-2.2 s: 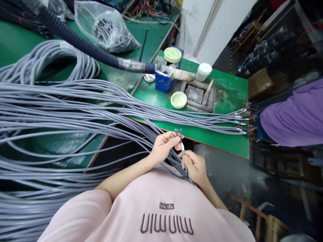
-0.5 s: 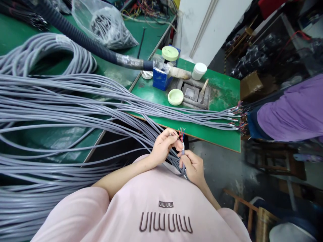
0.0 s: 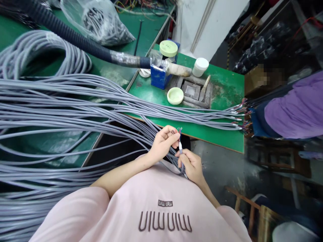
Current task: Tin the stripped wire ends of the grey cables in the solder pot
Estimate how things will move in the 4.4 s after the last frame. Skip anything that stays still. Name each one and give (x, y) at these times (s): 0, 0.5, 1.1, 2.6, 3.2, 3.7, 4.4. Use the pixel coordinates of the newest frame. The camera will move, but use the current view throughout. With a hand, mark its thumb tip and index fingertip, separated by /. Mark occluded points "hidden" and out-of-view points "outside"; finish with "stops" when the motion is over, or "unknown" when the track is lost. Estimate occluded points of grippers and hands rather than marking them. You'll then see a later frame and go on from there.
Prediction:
grey cable with stripped coloured wires: (181, 152) (186, 147) (194, 150) (211, 110) (213, 107) (218, 121) (220, 134)
left hand: (181, 134)/(176, 135) (181, 130)/(177, 133) (191, 134)/(184, 138) (167, 105)/(166, 104) stops
right hand: (181, 153)/(176, 157) (185, 149)/(181, 148) (189, 135)/(188, 139) (197, 90)/(197, 90) (197, 87)/(198, 90) (206, 97)/(214, 106) (206, 111)/(217, 122)

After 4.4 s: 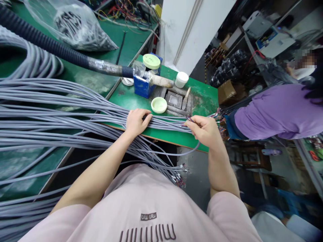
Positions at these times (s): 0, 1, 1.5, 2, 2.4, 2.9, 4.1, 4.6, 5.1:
grey cable with stripped coloured wires: (198, 144) (194, 150) (184, 146) (183, 146) (200, 152) (194, 179) stops
grey cable with stripped coloured wires: hidden hidden hidden hidden hidden hidden (175, 158) (174, 156) (183, 152)
left hand: (151, 115)/(151, 114) (152, 116)/(152, 116) (177, 136)/(172, 137) (174, 136)/(170, 138) (174, 136)/(172, 137) (173, 130)/(173, 127) (177, 155)/(176, 161) (175, 152)/(172, 155) (179, 139)/(176, 137)
right hand: (186, 122)/(195, 132) (184, 126)/(190, 142) (176, 134)/(183, 149) (176, 134)/(179, 148) (198, 138)/(193, 145) (197, 164)/(195, 162) (174, 163)/(171, 168) (169, 158)/(169, 163) (185, 147)/(181, 158)

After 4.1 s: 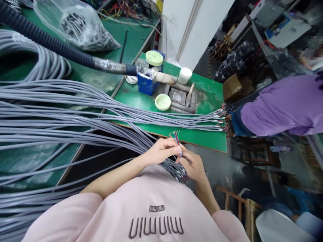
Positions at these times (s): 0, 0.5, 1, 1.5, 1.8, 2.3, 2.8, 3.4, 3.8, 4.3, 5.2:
grey cable with stripped coloured wires: (180, 153) (179, 151) (188, 147) (187, 147) (186, 147) (186, 147) (183, 149) (184, 150) (186, 150) (189, 152) (187, 138)
left hand: (183, 150)/(181, 156) (180, 147)/(177, 151) (184, 135)/(181, 133) (184, 133)/(181, 135) (184, 134)/(181, 133) (185, 135)/(180, 136) (181, 140)/(180, 141) (183, 140)/(180, 140) (181, 137)/(180, 141) (169, 127)/(171, 129) (169, 127)/(167, 125)
right hand: (179, 158)/(176, 163) (174, 153)/(174, 159) (190, 143)/(186, 154) (188, 144)/(186, 153) (188, 144)/(185, 153) (188, 145)/(184, 155) (181, 142)/(178, 142) (182, 144)/(181, 143) (183, 140)/(181, 141) (187, 140)/(184, 144) (185, 117)/(184, 121)

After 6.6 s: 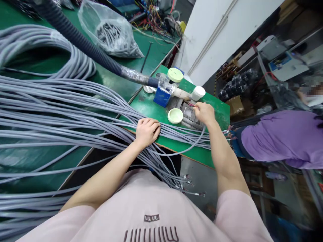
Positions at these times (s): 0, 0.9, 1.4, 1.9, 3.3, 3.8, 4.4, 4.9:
grey cable with stripped coloured wires: (202, 134) (199, 133) (192, 136) (190, 135) (201, 132) (212, 153) (199, 166) (186, 166)
left hand: (160, 127)/(161, 126) (160, 127)/(161, 126) (160, 127)/(161, 126) (160, 127)/(161, 126) (157, 127)/(160, 126) (156, 126)/(158, 125) (198, 157)/(195, 153) (185, 153)/(182, 154)
right hand: (194, 108)/(195, 108) (192, 110)/(192, 110) (178, 112)/(178, 114) (179, 113)/(178, 114) (196, 111)/(195, 115) (211, 138)/(208, 143) (197, 156)/(194, 148) (188, 157)/(188, 148)

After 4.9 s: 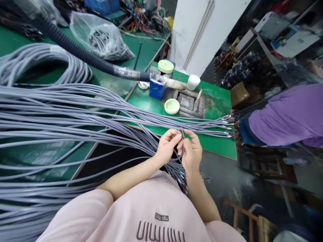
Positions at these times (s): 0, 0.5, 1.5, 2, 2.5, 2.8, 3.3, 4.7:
grey cable with stripped coloured wires: (183, 148) (179, 141) (183, 157) (182, 155) (182, 158) (181, 157) (178, 154) (204, 135)
left hand: (180, 134)/(179, 136) (174, 138)/(174, 136) (186, 159)/(188, 161) (183, 157)/(185, 161) (183, 159)/(185, 162) (182, 160)/(183, 163) (179, 155)/(181, 157) (165, 125)/(168, 123)
right hand: (184, 139)/(184, 132) (179, 139)/(176, 144) (185, 145)/(185, 145) (191, 141)/(193, 146) (187, 147)/(184, 146) (184, 138)/(185, 145) (180, 139)/(180, 141) (192, 121)/(189, 112)

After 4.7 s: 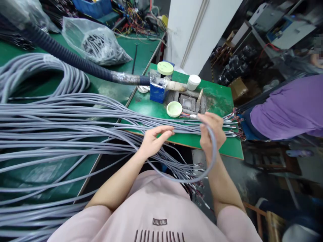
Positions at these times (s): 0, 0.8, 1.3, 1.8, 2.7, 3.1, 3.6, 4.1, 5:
grey cable with stripped coloured wires: (213, 141) (198, 121) (192, 122) (207, 111) (200, 110) (222, 123) (184, 139) (176, 151) (177, 151)
left hand: (171, 132)/(173, 129) (156, 117)/(157, 117) (156, 117)/(157, 117) (156, 117)/(156, 116) (156, 118)/(157, 116) (154, 114)/(155, 114) (179, 141)/(184, 151) (181, 147)/(184, 157) (181, 145)/(184, 154)
right hand: (199, 126)/(196, 117) (183, 102)/(180, 100) (177, 105)/(175, 103) (196, 93)/(193, 91) (194, 95)/(192, 94) (211, 109)/(205, 102) (184, 148)/(178, 145) (180, 165)/(173, 167) (184, 167)/(174, 163)

